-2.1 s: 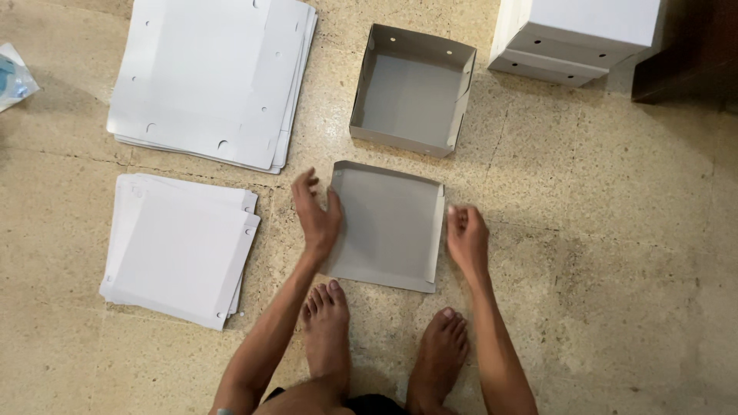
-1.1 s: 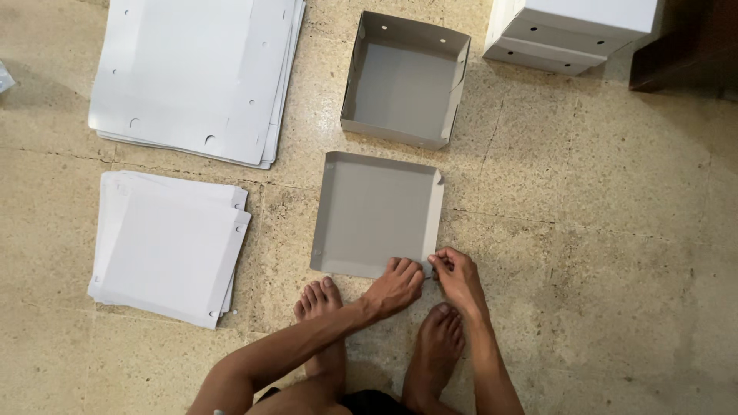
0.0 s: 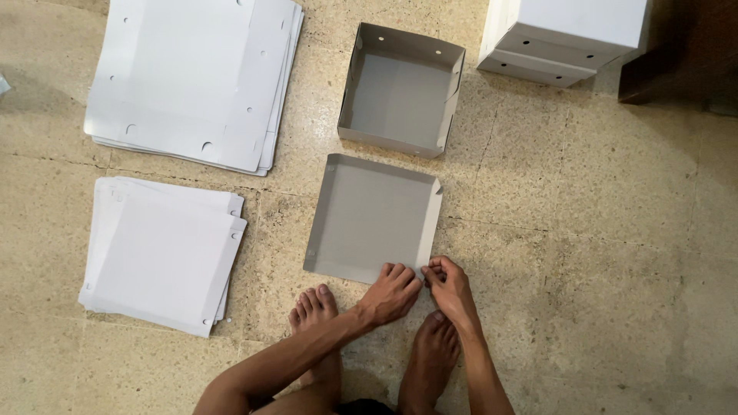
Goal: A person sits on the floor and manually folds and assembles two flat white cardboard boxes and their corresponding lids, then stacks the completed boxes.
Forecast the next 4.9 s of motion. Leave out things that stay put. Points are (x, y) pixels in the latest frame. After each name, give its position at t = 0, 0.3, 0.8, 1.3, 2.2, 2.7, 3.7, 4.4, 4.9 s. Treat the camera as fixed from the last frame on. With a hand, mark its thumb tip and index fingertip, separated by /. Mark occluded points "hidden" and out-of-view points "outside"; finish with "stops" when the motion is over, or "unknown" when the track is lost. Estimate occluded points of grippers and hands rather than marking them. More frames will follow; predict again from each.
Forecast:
shallow cardboard box lid with gray interior: (372, 222) (375, 216) (366, 213) (363, 212) (364, 210) (361, 209) (358, 208) stops
left hand: (419, 289)/(412, 288) (415, 278)/(407, 283) (415, 269)/(407, 272) (408, 262)/(405, 267) (403, 268)/(406, 263) (400, 265)/(406, 260) (396, 263)/(403, 257) (394, 257)/(396, 250) (394, 249)/(395, 249)
right hand: (425, 268)/(425, 270) (424, 267)/(424, 268) (418, 265)/(413, 271) (409, 266)/(407, 268) (408, 264)/(407, 265) (406, 263)/(406, 265) (404, 268)/(400, 264) (398, 262)/(402, 271) (401, 260)/(404, 272)

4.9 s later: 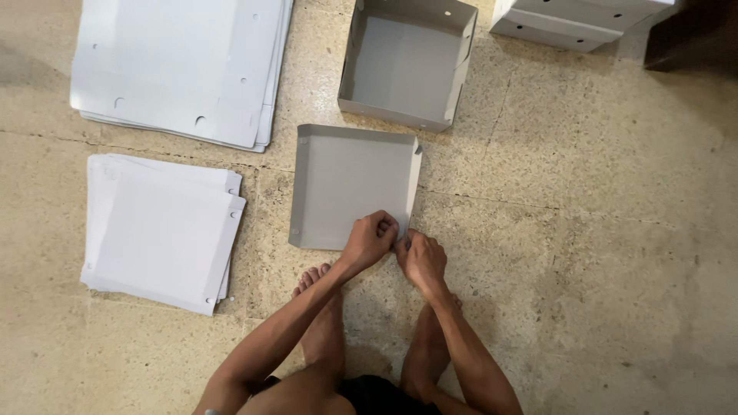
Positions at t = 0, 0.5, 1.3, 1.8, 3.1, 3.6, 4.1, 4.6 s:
shallow cardboard box lid with gray interior: (355, 189) (356, 209) (350, 208) (340, 204) (333, 207) (355, 200) (359, 195) (376, 208)
left hand: (395, 228)/(396, 227) (405, 197)/(404, 187) (419, 173)/(422, 172) (405, 178)/(403, 173) (393, 183)/(394, 182) (384, 283)/(374, 264) (348, 268)/(353, 269) (334, 272)/(342, 268)
right hand: (403, 239)/(406, 251) (404, 259)/(409, 271) (426, 193)/(426, 197) (411, 181)/(407, 183) (399, 184)/(404, 193) (425, 193)/(425, 206) (420, 225)/(433, 238) (418, 273)/(424, 257)

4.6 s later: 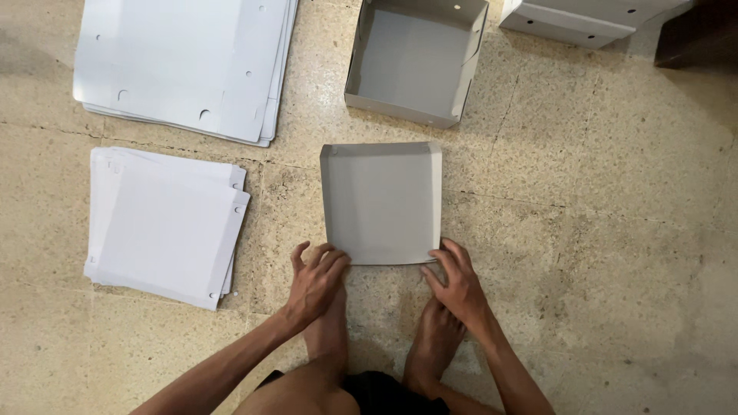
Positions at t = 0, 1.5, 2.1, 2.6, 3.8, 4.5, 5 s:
shallow cardboard box lid with gray interior: (382, 204) (386, 198) (387, 198) (388, 197) (362, 186) (367, 186) (360, 196)
left hand: (339, 267)/(347, 264) (330, 254)/(335, 253) (331, 252)/(334, 253) (331, 261)/(335, 252) (338, 215)/(306, 193) (433, 221)/(430, 219) (413, 237)/(406, 240)
right hand: (424, 270)/(430, 254) (422, 261)/(421, 259) (421, 261)/(422, 262) (421, 260)/(422, 262) (455, 223)/(454, 214) (449, 207)/(442, 213) (421, 237)/(415, 244)

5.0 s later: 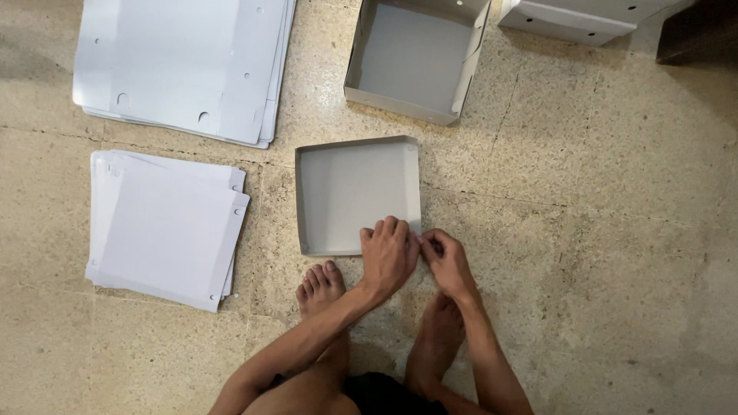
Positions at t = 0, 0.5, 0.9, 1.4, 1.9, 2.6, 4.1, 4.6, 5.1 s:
shallow cardboard box lid with gray interior: (359, 197) (354, 193) (353, 190) (352, 189) (351, 189) (348, 189) (345, 199) (358, 213) (358, 213)
left hand: (412, 238)/(406, 241) (404, 247)/(403, 243) (397, 242)/(403, 239) (398, 243)/(403, 238) (397, 244)/(401, 238) (397, 240)/(399, 236) (399, 146)/(403, 146) (422, 177)/(420, 174) (419, 178)/(417, 174)
right hand: (420, 237)/(415, 245) (413, 241)/(410, 244) (409, 239)/(407, 241) (401, 236)/(403, 239) (400, 238)/(403, 241) (397, 241)/(398, 241) (398, 240)/(401, 255) (399, 262)/(406, 277) (399, 261)/(402, 275)

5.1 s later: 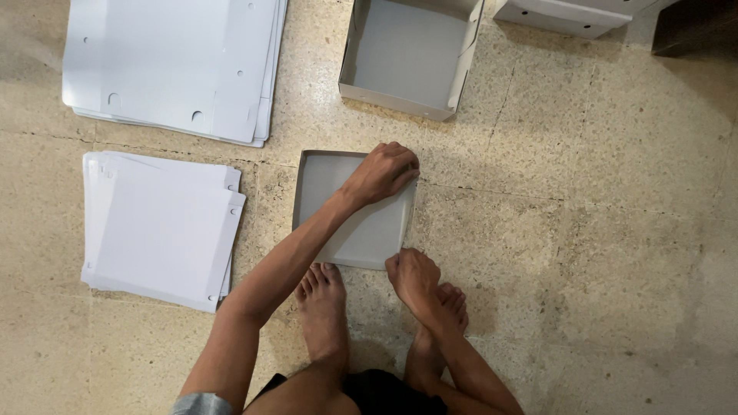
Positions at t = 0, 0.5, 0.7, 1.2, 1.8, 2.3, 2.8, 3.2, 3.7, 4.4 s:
shallow cardboard box lid with gray interior: (355, 210) (355, 209) (353, 209) (348, 206) (348, 205) (343, 207) (340, 205) stops
left hand: (417, 174)/(414, 170) (416, 171)/(422, 162) (414, 173)/(417, 167) (412, 173)/(414, 168) (411, 173)/(414, 168) (410, 181)/(409, 178) (404, 178)/(397, 168) (399, 177)/(399, 175) stops
right hand: (397, 257)/(401, 271) (395, 258)/(399, 273) (392, 252)/(395, 267) (379, 265)/(400, 257) (384, 266)/(389, 256) (408, 203)/(409, 201) (408, 187)/(403, 188) (409, 173)/(401, 177) stops

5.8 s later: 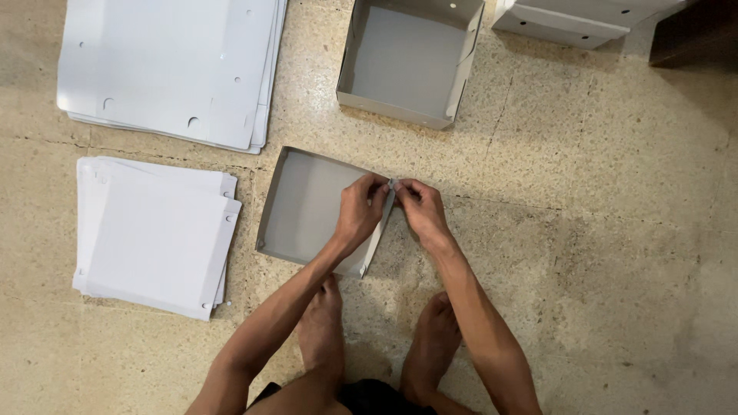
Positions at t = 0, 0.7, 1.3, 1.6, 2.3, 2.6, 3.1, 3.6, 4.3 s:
shallow cardboard box lid with gray interior: (325, 211) (324, 209) (323, 209) (320, 211) (362, 205) (393, 200) (401, 198) stops
left hand: (386, 187)/(389, 184) (384, 185)/(388, 184) (386, 186)/(391, 182) (379, 186)/(384, 183) (422, 246)/(422, 244) (404, 273)/(411, 262) (334, 238)/(337, 223) (337, 239)/(342, 239) (337, 245)/(341, 248)
right hand: (391, 184)/(385, 184) (391, 185)/(388, 187) (390, 188)/(384, 189) (391, 189)/(385, 198) (429, 255)/(423, 228) (422, 275)/(420, 260) (416, 276)/(417, 264) (426, 266)/(426, 263) (426, 263)/(425, 256)

